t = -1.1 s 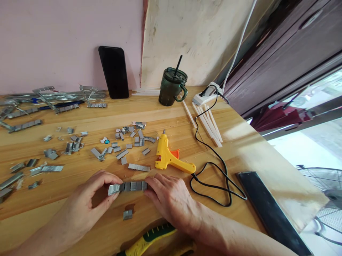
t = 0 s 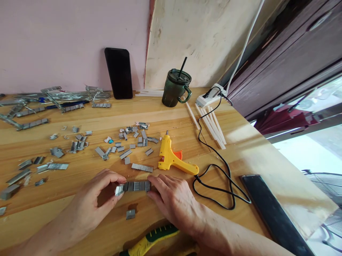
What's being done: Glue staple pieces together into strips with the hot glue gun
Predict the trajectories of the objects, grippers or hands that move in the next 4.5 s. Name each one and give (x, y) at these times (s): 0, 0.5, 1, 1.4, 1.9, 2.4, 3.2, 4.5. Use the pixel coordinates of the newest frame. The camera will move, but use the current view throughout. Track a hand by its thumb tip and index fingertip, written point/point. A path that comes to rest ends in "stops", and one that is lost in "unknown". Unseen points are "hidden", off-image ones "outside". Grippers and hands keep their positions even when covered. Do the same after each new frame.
small square staple piece: (131, 213) (131, 213) (131, 213) (131, 213) (131, 213) (131, 213) (126, 217) (133, 228)
right hand: (151, 193)/(147, 185) (151, 192)/(148, 186) (150, 193)/(148, 185) (150, 194)/(147, 186) (151, 193)/(148, 188) (148, 204)/(147, 200) (134, 215)/(130, 219) (141, 225)/(134, 220)

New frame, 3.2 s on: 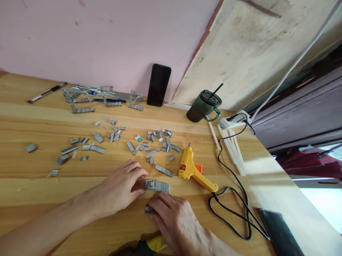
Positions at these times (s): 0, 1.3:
small square staple piece: (148, 209) (171, 216)
right hand: (153, 211)/(149, 213) (177, 216)/(164, 212)

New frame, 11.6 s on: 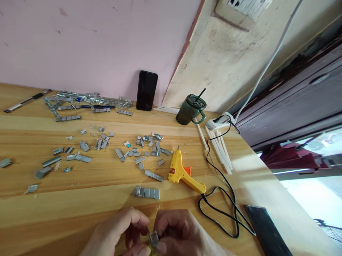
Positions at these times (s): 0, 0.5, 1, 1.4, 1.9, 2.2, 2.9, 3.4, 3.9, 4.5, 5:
glued staple assembly: (146, 193) (146, 193) (146, 193) (146, 192) (144, 192) (143, 193) (142, 194) (138, 196) (140, 196) (140, 195) (143, 194)
small square staple piece: (154, 239) (152, 245) (167, 218) (172, 211) (174, 207) (174, 207) hidden hidden hidden hidden hidden
right hand: (155, 252)/(158, 244) outside/(158, 250) (176, 221)/(172, 225) (180, 212)/(178, 218) (181, 211)/(183, 216) (179, 209)/(177, 212) (143, 207)/(141, 190) (137, 204)/(136, 193) (137, 200)/(137, 195) (139, 199)/(137, 196) (143, 201)/(140, 188)

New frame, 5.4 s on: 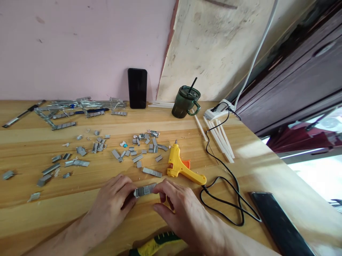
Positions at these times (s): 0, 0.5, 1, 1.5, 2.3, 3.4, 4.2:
left hand: (135, 191)/(136, 195) (135, 192)/(135, 195) (134, 192)/(136, 193) (135, 195)/(136, 187) (132, 192)/(132, 192) (131, 186)/(129, 188) (133, 192)/(131, 181)
right hand: (158, 205)/(153, 197) (165, 216)/(160, 209) (168, 213)/(162, 208) (169, 209)/(164, 206) (174, 196)/(172, 197) (172, 199)/(167, 198) (173, 196)/(169, 203)

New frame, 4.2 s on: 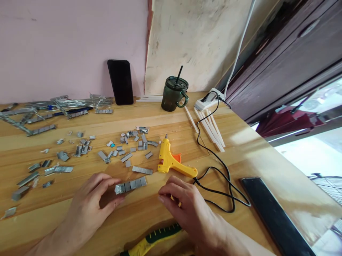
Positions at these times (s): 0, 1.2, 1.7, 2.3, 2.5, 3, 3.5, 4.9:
glued staple assembly: (131, 186) (130, 188) (130, 188) (133, 187) (133, 186) (131, 185) (129, 192) (118, 186)
narrow flat staple strip: (142, 171) (139, 171) (131, 182) (155, 183) (157, 180) (153, 180) hidden (150, 179)
left hand: (122, 194)/(120, 182) (104, 188)/(113, 177) (102, 185)/(114, 177) (124, 193)/(124, 187) (122, 191)/(122, 189) (121, 191)/(120, 191) (118, 198)/(119, 202) (103, 192)/(105, 194)
right hand: (162, 194)/(159, 201) (146, 170)/(145, 172) (137, 182)/(135, 184) (163, 183)/(162, 187) (165, 180)/(164, 185) (154, 185)/(148, 178) (146, 192)/(138, 191) (155, 180)/(150, 168)

